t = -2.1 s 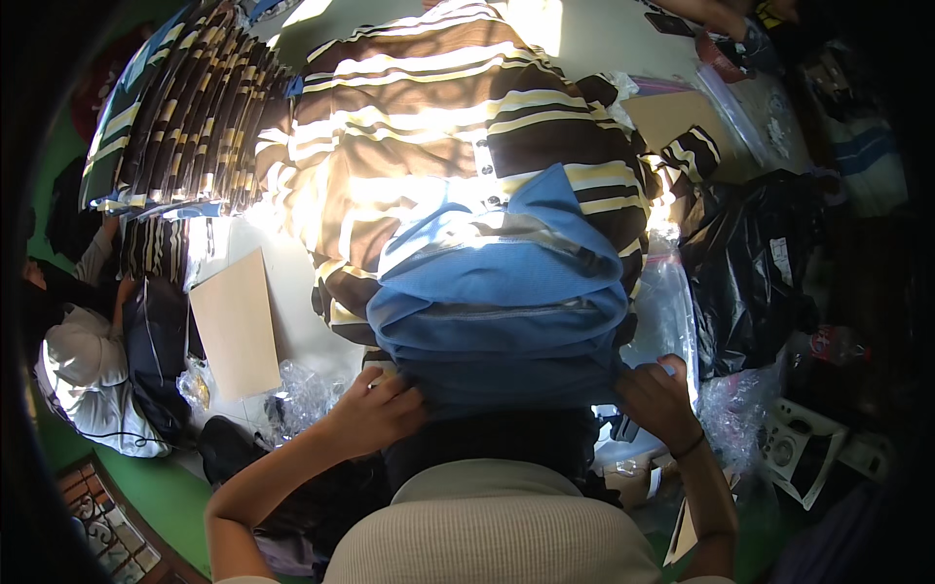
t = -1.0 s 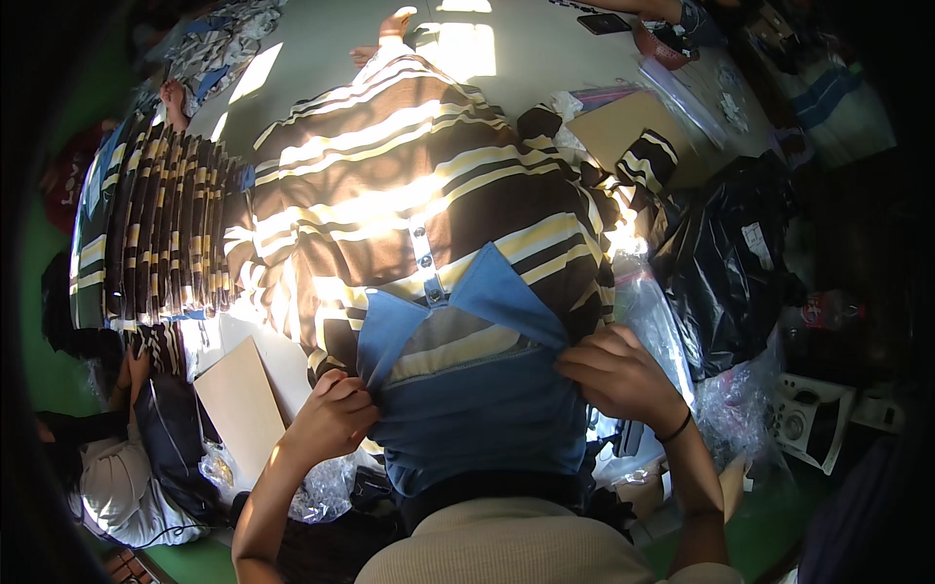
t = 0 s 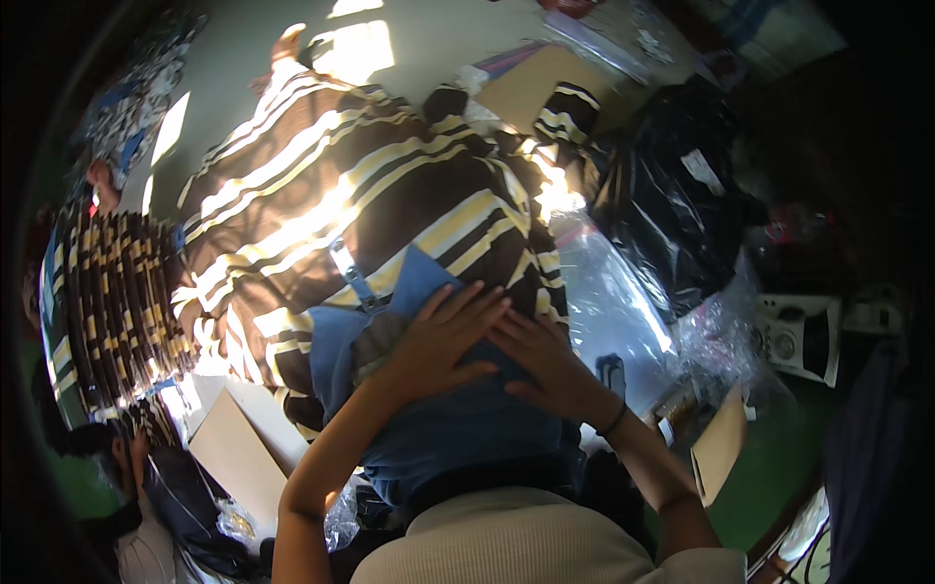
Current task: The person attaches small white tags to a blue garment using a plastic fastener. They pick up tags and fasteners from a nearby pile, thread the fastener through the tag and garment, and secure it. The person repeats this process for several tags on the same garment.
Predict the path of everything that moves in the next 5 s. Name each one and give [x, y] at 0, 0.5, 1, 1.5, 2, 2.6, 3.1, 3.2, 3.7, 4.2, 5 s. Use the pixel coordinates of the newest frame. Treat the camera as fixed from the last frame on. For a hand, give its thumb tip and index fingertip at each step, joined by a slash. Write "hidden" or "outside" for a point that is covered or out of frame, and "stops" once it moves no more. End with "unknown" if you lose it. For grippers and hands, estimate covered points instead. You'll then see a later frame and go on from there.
brown striped shirts with blue collars: [387, 285] [406, 274] [391, 281] [398, 282] [401, 284] [404, 285] [407, 282] stops
folded brown cardboard piece: [719, 445] [719, 445] [719, 445] [719, 445] [719, 445] [719, 445] [766, 451] [779, 449] [801, 515] [773, 476] [780, 461]
left hand: [497, 367]/[509, 308] [476, 364]/[492, 316] [457, 365]/[472, 315] [444, 355]/[453, 314] stops
right hand: [503, 390]/[492, 332] [604, 401]/[613, 376] [575, 375]/[585, 363] [571, 358]/[576, 344] [549, 363]/[555, 348] [610, 391]/[648, 352] [755, 432]/[759, 423] [795, 428]/[795, 426] [845, 509]/[846, 509] [803, 465]/[806, 464] [816, 456]/[828, 449]

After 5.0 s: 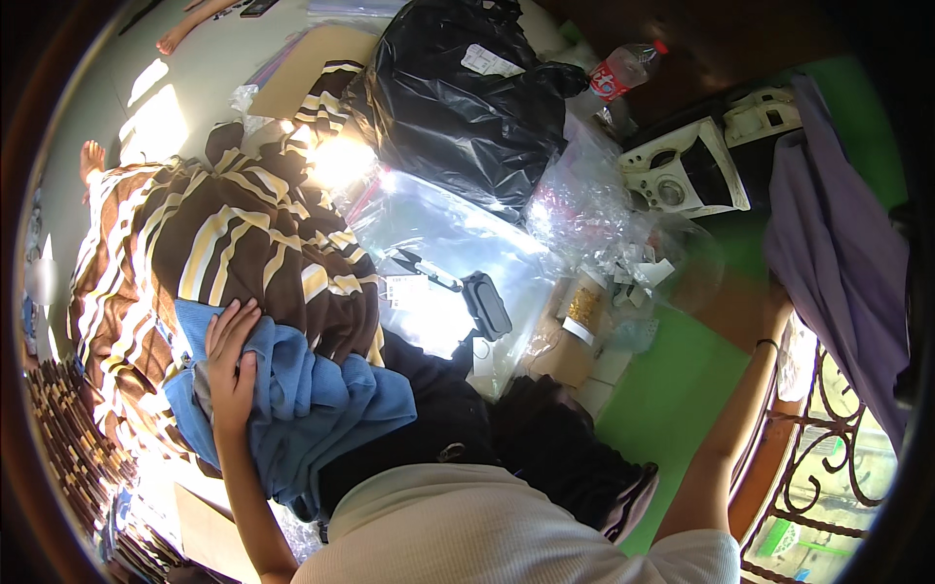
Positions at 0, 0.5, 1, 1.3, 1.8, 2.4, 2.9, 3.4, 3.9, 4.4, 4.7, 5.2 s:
folded brown cardboard piece: [726, 307] [700, 286] [685, 305] stops
right hand: [773, 285]/[782, 274] [744, 266]/[751, 251] [642, 268]/[640, 258] [654, 280]/[658, 273] [641, 271]/[638, 263] [624, 275]/[630, 259] [653, 270]/[653, 264] [707, 239]/[707, 234] [581, 263]/[576, 255] [502, 275]/[486, 258] [677, 203]/[673, 193] [667, 258]/[665, 249]

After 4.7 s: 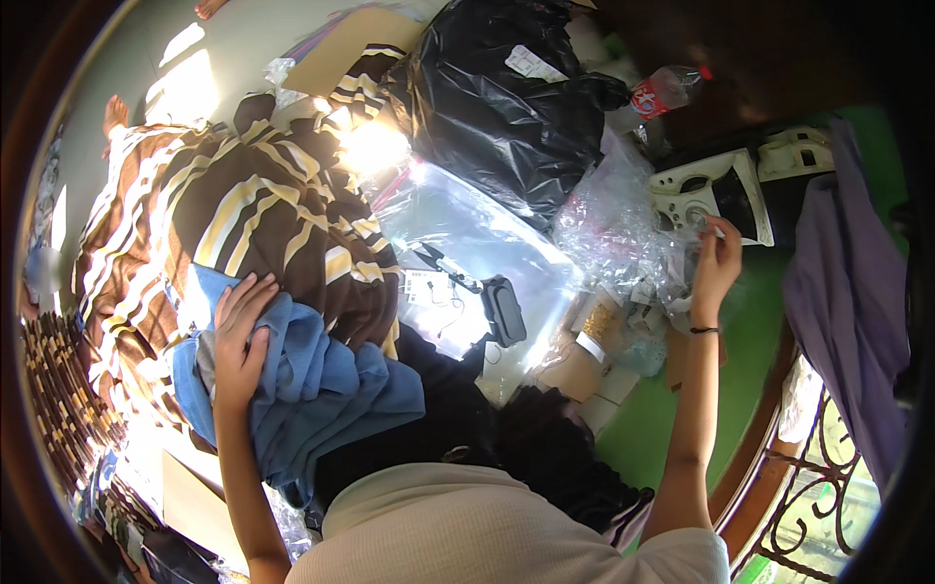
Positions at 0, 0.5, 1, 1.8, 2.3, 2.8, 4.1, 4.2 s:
small white tag with string: hidden hidden [708, 269] [462, 304] stops
right hand: [705, 231]/[703, 220] [685, 283]/[684, 274] [724, 274]/[721, 274] [689, 263]/[687, 273] [663, 261]/[650, 273] [645, 283]/[645, 287] [648, 243]/[646, 236] [616, 245]/[615, 237]

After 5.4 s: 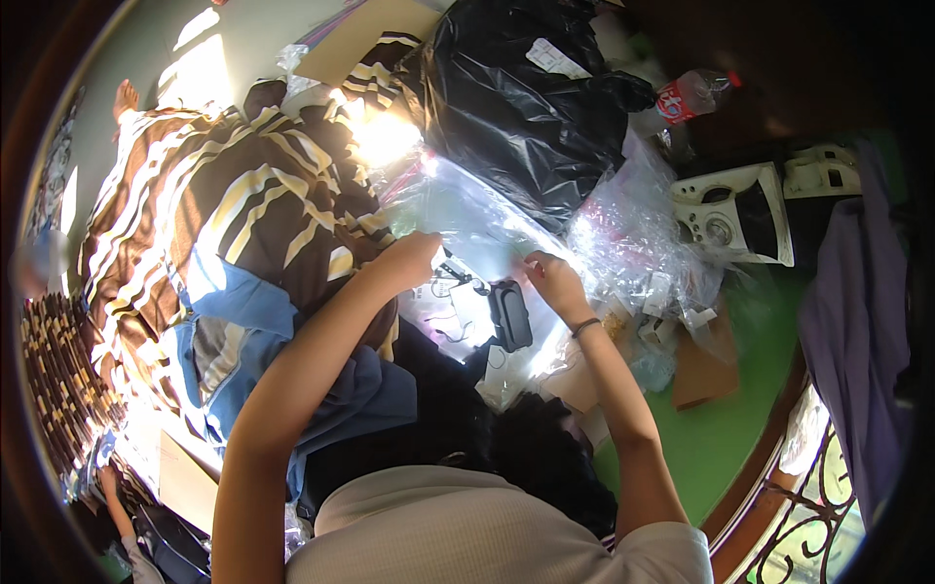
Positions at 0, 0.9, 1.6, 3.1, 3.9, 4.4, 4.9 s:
white barcode tag: [435, 263] [407, 275] [354, 283] [309, 269] [294, 341] [295, 358] [303, 359]
left hand: [425, 267]/[435, 249] [412, 278]/[413, 250] [371, 299]/[368, 259] [238, 297]/[245, 292] [310, 318]/[312, 300] [315, 331]/[290, 303] [319, 326]/[298, 313]
right hand: [526, 269]/[528, 261] [495, 241]/[494, 234] [407, 275]/[398, 260] [395, 285]/[396, 275] [353, 319]/[335, 292] [346, 309]/[331, 281] [349, 315]/[331, 295]

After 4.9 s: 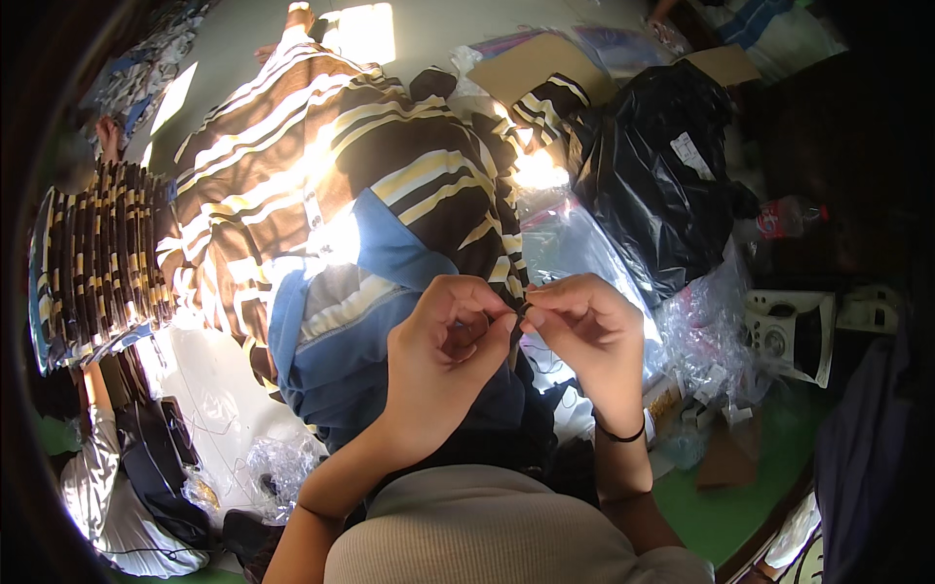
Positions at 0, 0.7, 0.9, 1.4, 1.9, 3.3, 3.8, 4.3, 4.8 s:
white barcode tag: [514, 343] hidden hidden hidden hidden [570, 289] [572, 285] [553, 299] [552, 301]
small white tag with string: [563, 343] [563, 343] [563, 343] [601, 317] [633, 294] [586, 307] [592, 296] [596, 317] [597, 311]
left hand: [503, 319]/[493, 301] [524, 343]/[550, 320] [523, 312]/[536, 292] [594, 320]/[603, 306] [571, 312]/[579, 304] [569, 296]/[571, 282] [567, 292]/[573, 280] [565, 291]/[572, 282] [586, 273]/[592, 291]
right hand: [534, 320]/[533, 298] [560, 341]/[557, 323] [561, 318]/[560, 300] [565, 360]/[568, 330] [631, 298]/[640, 284] [594, 311]/[597, 304] [605, 306]/[598, 298] [615, 300]/[616, 291] [573, 329]/[570, 319]

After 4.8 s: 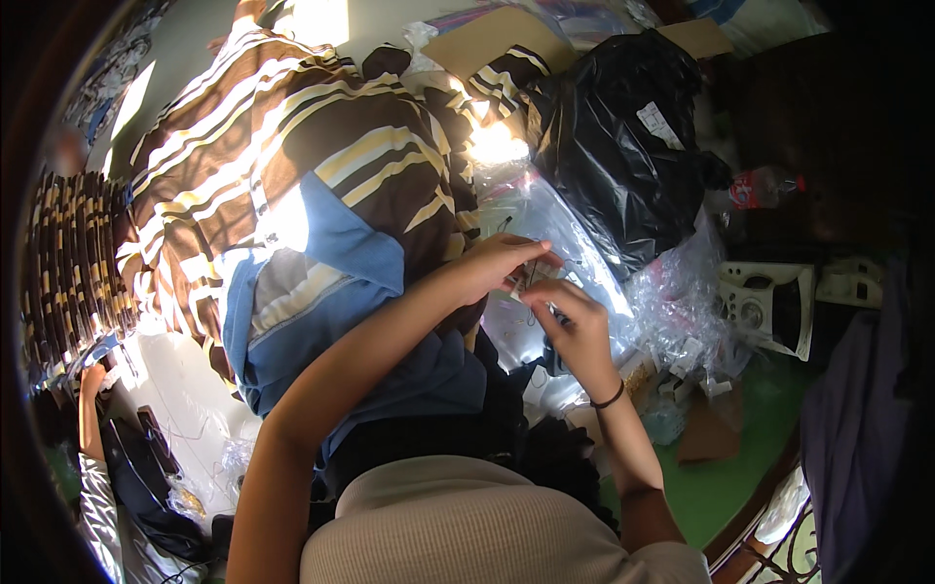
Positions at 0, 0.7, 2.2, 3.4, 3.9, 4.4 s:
white barcode tag: [514, 277] [505, 266] [489, 245] stops
small white tag with string: hidden [535, 384] [493, 297] [488, 283] [489, 282] [502, 277]
left hand: [548, 247]/[556, 266] [529, 235]/[524, 241] [497, 301]/[492, 293] [492, 279]/[495, 264] [494, 282]/[498, 266] [503, 268]/[509, 260]
right hand: [536, 306]/[532, 296] [541, 362]/[540, 354] [503, 306]/[506, 285] [510, 275]/[513, 267] [507, 272]/[514, 269] [517, 266]/[513, 263]

